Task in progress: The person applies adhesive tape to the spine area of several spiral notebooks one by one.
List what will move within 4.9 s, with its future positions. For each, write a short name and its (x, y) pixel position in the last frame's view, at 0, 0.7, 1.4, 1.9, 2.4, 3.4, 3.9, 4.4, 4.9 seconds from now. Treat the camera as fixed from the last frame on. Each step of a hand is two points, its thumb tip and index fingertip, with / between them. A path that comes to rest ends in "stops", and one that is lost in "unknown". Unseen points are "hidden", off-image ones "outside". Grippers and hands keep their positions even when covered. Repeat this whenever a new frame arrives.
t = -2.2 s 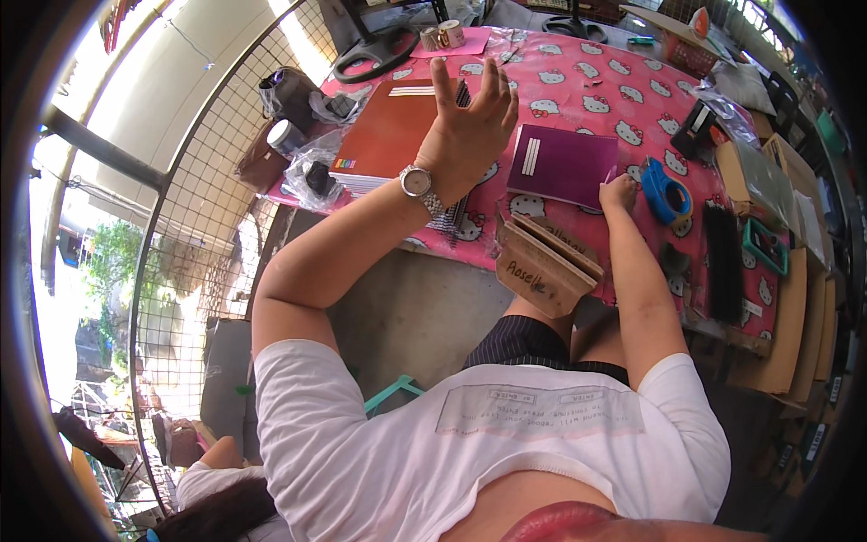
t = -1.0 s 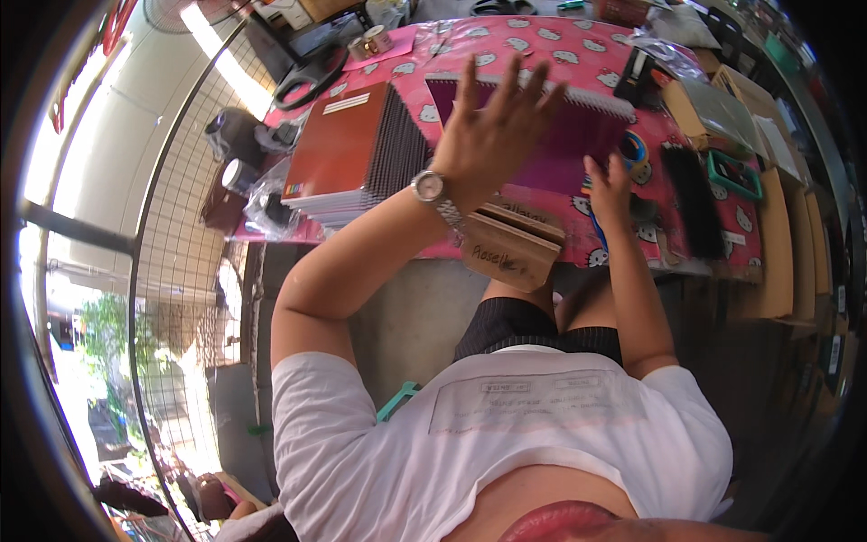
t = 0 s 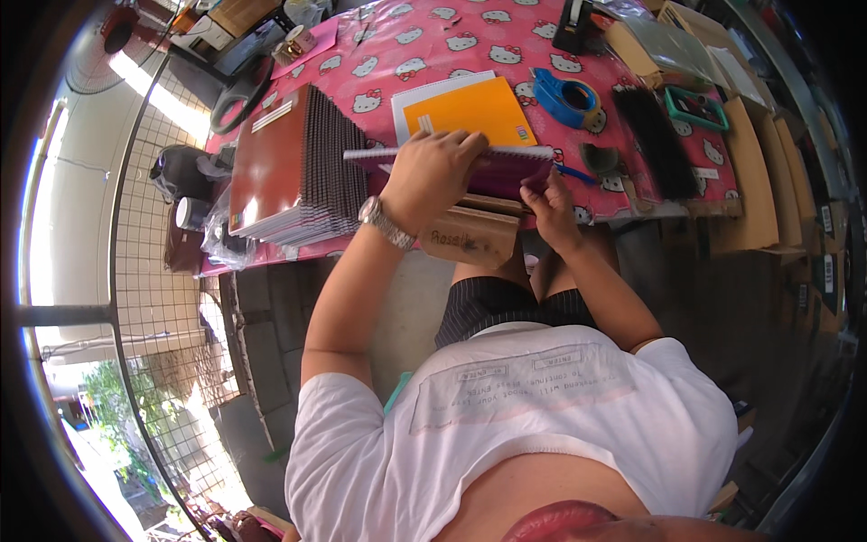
purple notebook: (488, 168) (426, 182) (438, 179) (436, 177) (436, 174) (426, 180) (429, 174) (418, 176) (412, 173)
dark green rubber pad: (600, 159) (600, 159) (600, 159) (600, 159) (600, 159) (600, 159) (588, 151) (549, 162) (511, 173)
black spiral binding coil: hidden hidden (554, 171) (556, 176) (557, 176) (552, 176) (542, 182) (533, 188) (536, 191)
left hand: (480, 161)/(475, 148) (532, 193)/(503, 179) (537, 196)/(519, 186) (534, 189)/(520, 173) (530, 187)/(518, 174) (523, 207)/(521, 188) (514, 208)/(520, 191) (510, 197)/(495, 184) (506, 197)/(494, 176)
right hand: (522, 191)/(524, 177) (608, 121)/(619, 115) (559, 189)/(546, 169) (560, 182)/(548, 167) (551, 184)/(540, 171) (552, 193)/(543, 175) (580, 165)/(588, 145) (567, 170)/(530, 167) (553, 177)/(517, 170)

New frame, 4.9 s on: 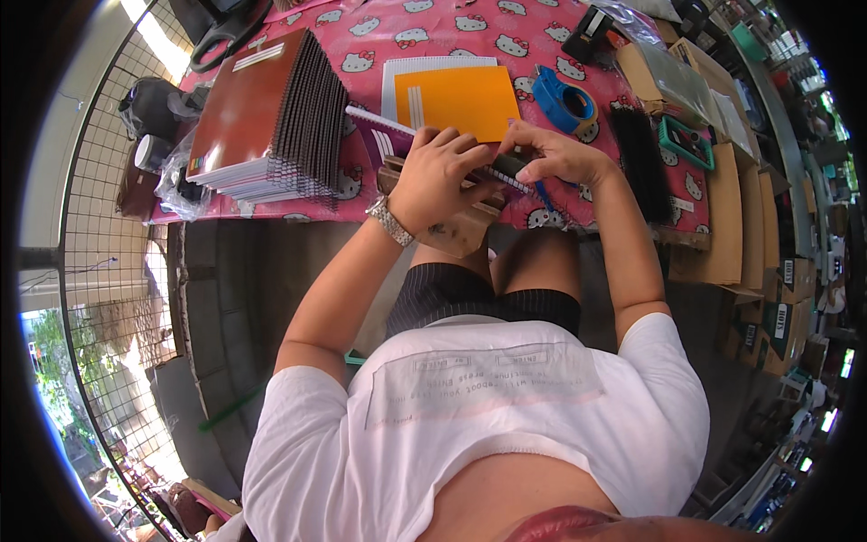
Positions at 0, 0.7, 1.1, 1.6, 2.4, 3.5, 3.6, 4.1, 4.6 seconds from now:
purple notebook: (400, 142) (401, 145) (464, 173) (464, 177) (472, 176) (476, 169) (481, 169) (492, 166) (484, 160)
dark green rubber pad: (509, 165) (522, 156) (494, 135) (459, 135) (449, 133) (479, 123) (563, 128) (587, 162) (587, 162)
blue-handled pliers: (545, 195) (545, 195) (545, 195) (545, 195) (545, 195) (545, 195) (549, 189) (568, 155) (587, 123)
black spiral binding coil: (528, 188) (580, 234) (560, 196) (540, 192) (536, 192) (500, 160) (495, 149) (499, 146) (484, 137)
left hand: (493, 188)/(487, 164) (491, 187)/(474, 156) (458, 169)/(437, 146) (456, 176)/(435, 148) (426, 163)/(411, 137) (403, 148)/(395, 135) (398, 140)/(393, 134) stops
right hand: (554, 179)/(514, 163) (527, 163)/(490, 146) (502, 146)/(465, 139) (491, 150)/(457, 141) (474, 157)/(449, 138) (492, 139)/(488, 123) (545, 141)/(554, 123) (565, 182)/(574, 163) (571, 132)/(580, 101)

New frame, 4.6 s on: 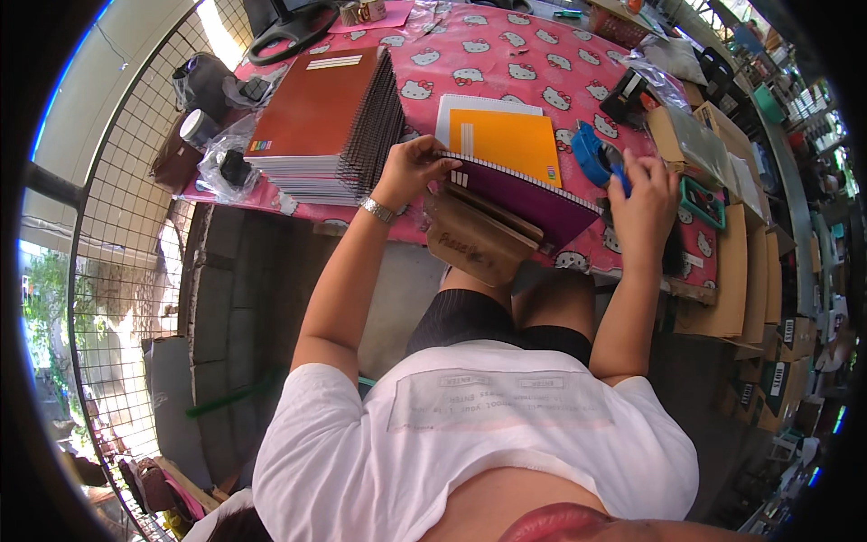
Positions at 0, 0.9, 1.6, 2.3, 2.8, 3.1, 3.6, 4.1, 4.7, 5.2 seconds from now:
purple notebook: (522, 199) (539, 189) (543, 177) (324, 109) (334, 114) stops
orange notebook: (503, 141) (503, 141) (503, 141) (503, 141) (483, 128) (499, 115) (519, 172) (537, 180) (559, 176) (552, 169)
blue-handled pliers: (619, 173) (476, 205) (481, 181) (572, 235) (577, 233) (580, 232) (588, 228) stops
black spiral binding coil: (524, 178) (526, 160) (528, 146) (382, 95) (388, 100) stops
left hand: (455, 162)/(448, 157) (452, 156)/(446, 151) (456, 141)/(451, 133) (264, 143)/(255, 147) (344, 157)/(338, 148) (444, 129)/(417, 99) (445, 158)/(428, 143) (463, 203)/(427, 172) (555, 224)/(559, 203) (570, 216)/(562, 206)
right hand: (605, 180)/(615, 154) (475, 184)/(461, 188) (464, 183)/(477, 155) (560, 196)/(573, 184) (508, 146)/(532, 145) (522, 135)/(536, 126) (533, 209)/(544, 194) (523, 222)/(528, 208) (638, 196)/(641, 195) (626, 207)/(619, 199)

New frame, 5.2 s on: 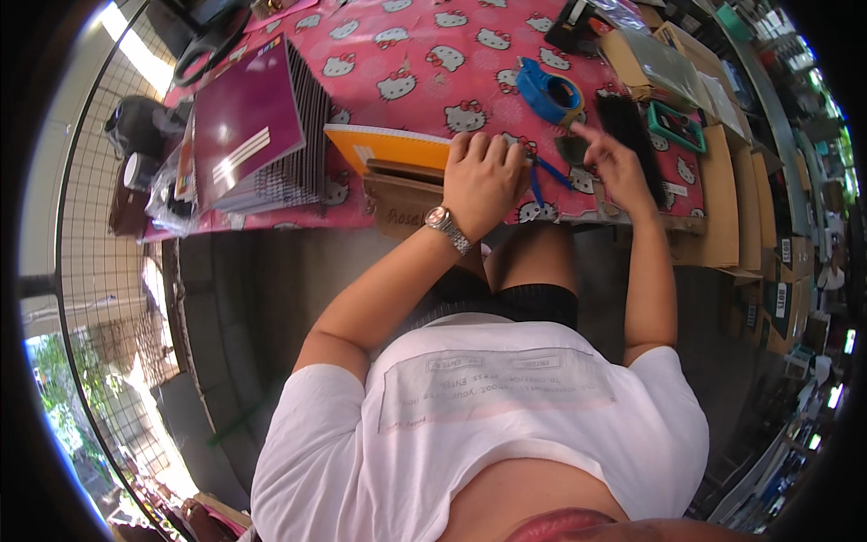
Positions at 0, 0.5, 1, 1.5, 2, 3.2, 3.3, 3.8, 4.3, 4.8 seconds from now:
orange notebook: (413, 150) (375, 194) (408, 173) (414, 170) (427, 174) (397, 156) (393, 152) (379, 145) (376, 131) (377, 133)
dark green rubber pad: (570, 149) (570, 149) (570, 149) (570, 149) (570, 149) (527, 163) (536, 158) (517, 155) (535, 153) (505, 154)
black spiral binding coil: (580, 146) (541, 164) (541, 157) (537, 161) (545, 163) (547, 195) (558, 194) (542, 188) (558, 197) (537, 191)
left hand: (523, 166)/(511, 157) (497, 188)/(512, 156) (499, 173)/(511, 151) (504, 165)/(509, 152) (510, 172)/(518, 155) (491, 187)/(481, 168) (495, 186)/(483, 169) (495, 184)/(483, 166) (500, 183)/(482, 162) (494, 183)/(474, 155)
right hand: (590, 144)/(580, 137) (540, 168)/(532, 156) (541, 154)/(529, 146) (540, 166)/(528, 152) (546, 168)/(542, 139) (552, 178)/(510, 154) (570, 185)/(524, 164) (558, 172)/(516, 156) (556, 174)/(514, 154) (520, 171)/(493, 150)

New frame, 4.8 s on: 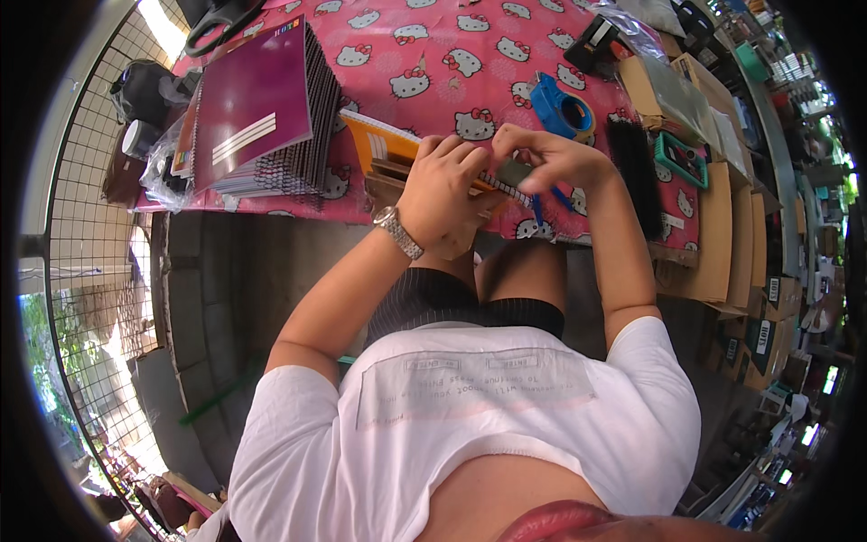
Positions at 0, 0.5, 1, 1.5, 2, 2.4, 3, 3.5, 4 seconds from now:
orange notebook: (400, 149) (451, 167) (451, 169) (445, 170) (464, 183) (469, 179) (468, 187) (464, 182) (475, 174)
dark green rubber pad: (513, 171) (499, 149) (493, 154) (445, 137) (484, 153) (458, 129) (426, 135) (424, 124) (514, 103)
black spiral binding coil: (542, 213) (574, 237) (550, 205) (536, 198) (545, 213) (519, 182) (505, 195) (491, 185) (488, 165)
left hand: (499, 199)/(483, 169) (457, 174)/(444, 152) (456, 176)/(443, 151) (431, 172)/(406, 148) (450, 184)/(434, 157) (422, 165)/(410, 139) (408, 172)/(406, 150) (405, 167)/(399, 145) (404, 153)/(396, 139)
right hand: (528, 192)/(503, 166) (535, 162)/(495, 142) (509, 167)/(476, 147) (471, 158)/(441, 140) (532, 180)/(485, 160) (495, 151)/(462, 132) (454, 163)/(421, 143) (443, 158)/(415, 139) (511, 120)/(514, 106)

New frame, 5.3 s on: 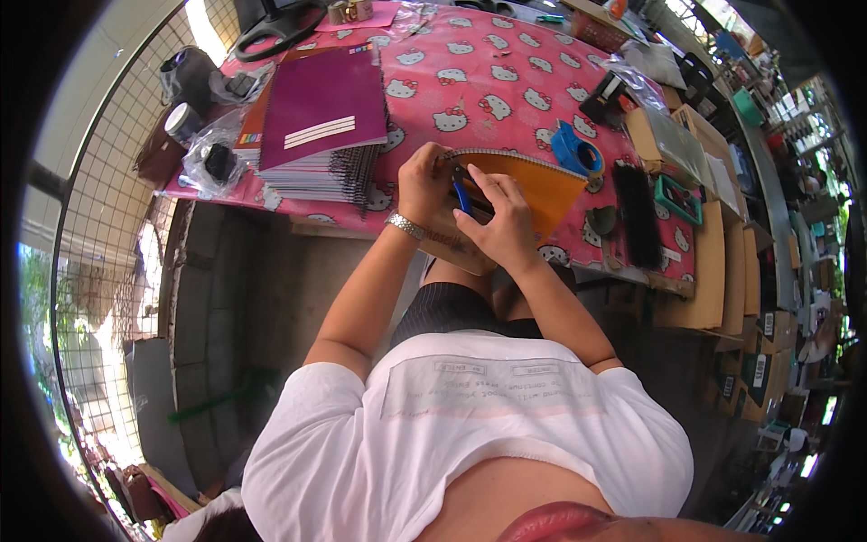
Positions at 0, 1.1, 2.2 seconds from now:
purple notebook: (325, 106) (398, 101) (296, 89)
orange notebook: (535, 190) (293, 89) hidden
blue-handled pliers: (462, 194) (493, 62) hidden
black spiral binding coil: (382, 92) (357, 146) (359, 117)
black spiral binding coil: (518, 157) (340, 88) hidden
left hand: (449, 159)/(446, 153) (232, 95)/(231, 97) (251, 81)/(258, 50)
right hand: (465, 212)/(478, 164) (483, 49)/(482, 46) outside

